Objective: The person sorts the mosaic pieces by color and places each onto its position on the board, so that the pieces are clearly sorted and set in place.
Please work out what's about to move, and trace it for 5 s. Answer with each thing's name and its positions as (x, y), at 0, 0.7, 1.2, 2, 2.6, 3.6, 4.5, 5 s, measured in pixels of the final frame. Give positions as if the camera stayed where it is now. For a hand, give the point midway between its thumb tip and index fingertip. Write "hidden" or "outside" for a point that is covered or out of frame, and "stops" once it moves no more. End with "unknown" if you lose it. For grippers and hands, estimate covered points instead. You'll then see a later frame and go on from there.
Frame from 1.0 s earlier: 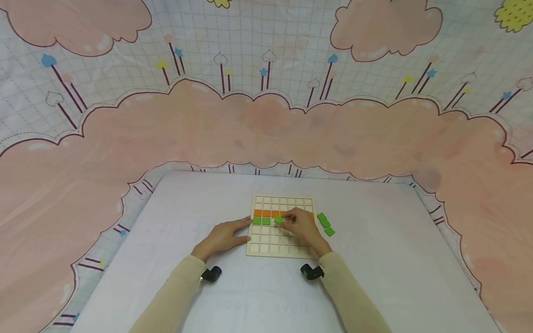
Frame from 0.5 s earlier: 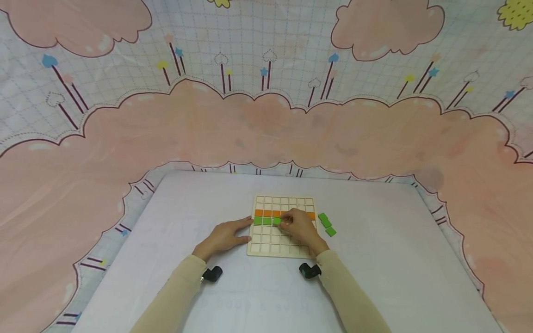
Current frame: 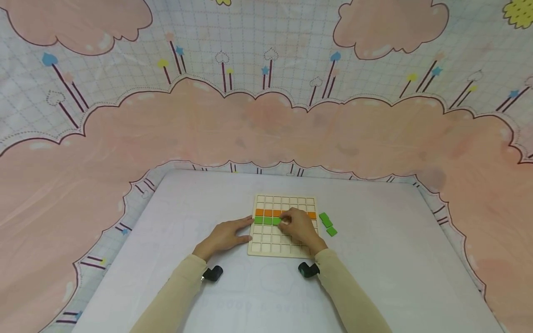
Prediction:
right hand: (273, 222) (273, 221) (273, 221) (274, 220) (282, 223) (307, 226) (328, 232) (329, 234)

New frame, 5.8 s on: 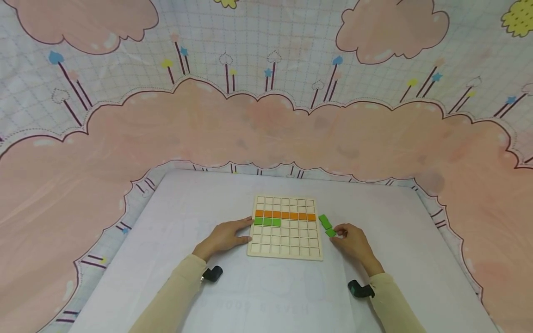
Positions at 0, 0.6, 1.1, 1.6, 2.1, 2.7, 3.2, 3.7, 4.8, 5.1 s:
green square mosaic tile: (331, 232) (331, 233) (329, 229) (321, 226) (312, 224) (299, 223) (290, 222) (286, 223) stops
right hand: (328, 235) (329, 235) (325, 231) (317, 227) (309, 225) (296, 224) (287, 222) (283, 223) stops

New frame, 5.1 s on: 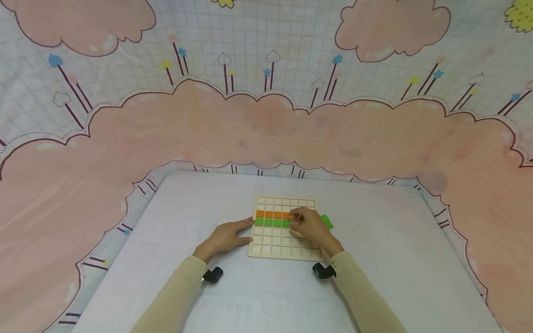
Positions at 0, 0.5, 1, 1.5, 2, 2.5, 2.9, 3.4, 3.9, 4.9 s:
right hand: (284, 220) (286, 217) (293, 215) (306, 216) (317, 217) (325, 220) (326, 222) (326, 224) stops

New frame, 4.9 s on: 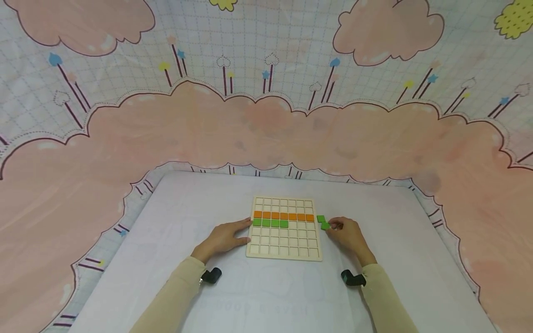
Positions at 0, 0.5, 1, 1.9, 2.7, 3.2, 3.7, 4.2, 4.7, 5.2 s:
green square mosaic tile: (326, 226) (324, 224) (320, 223) (304, 222) (294, 223) stops
right hand: (323, 227) (323, 225) (317, 224) (301, 223) (291, 224) stops

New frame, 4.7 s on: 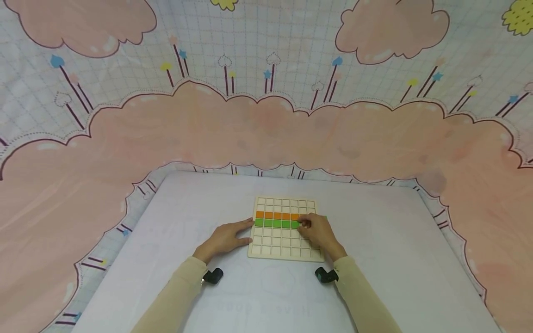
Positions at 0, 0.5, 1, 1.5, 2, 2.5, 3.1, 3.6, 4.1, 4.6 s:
right hand: (292, 225) (293, 225) (300, 221) (310, 219) (319, 219) (321, 218) (321, 219) stops

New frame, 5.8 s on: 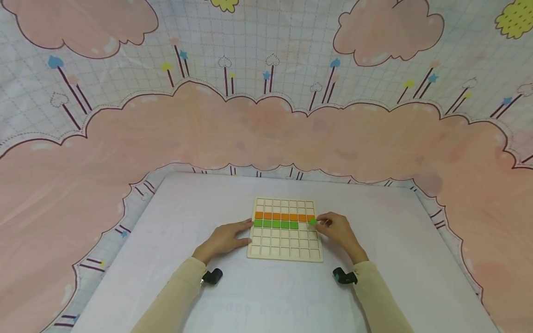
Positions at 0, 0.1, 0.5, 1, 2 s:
green square mosaic tile: (313, 222) (311, 222) (306, 224) stops
right hand: (310, 224) (308, 224) (304, 226) stops

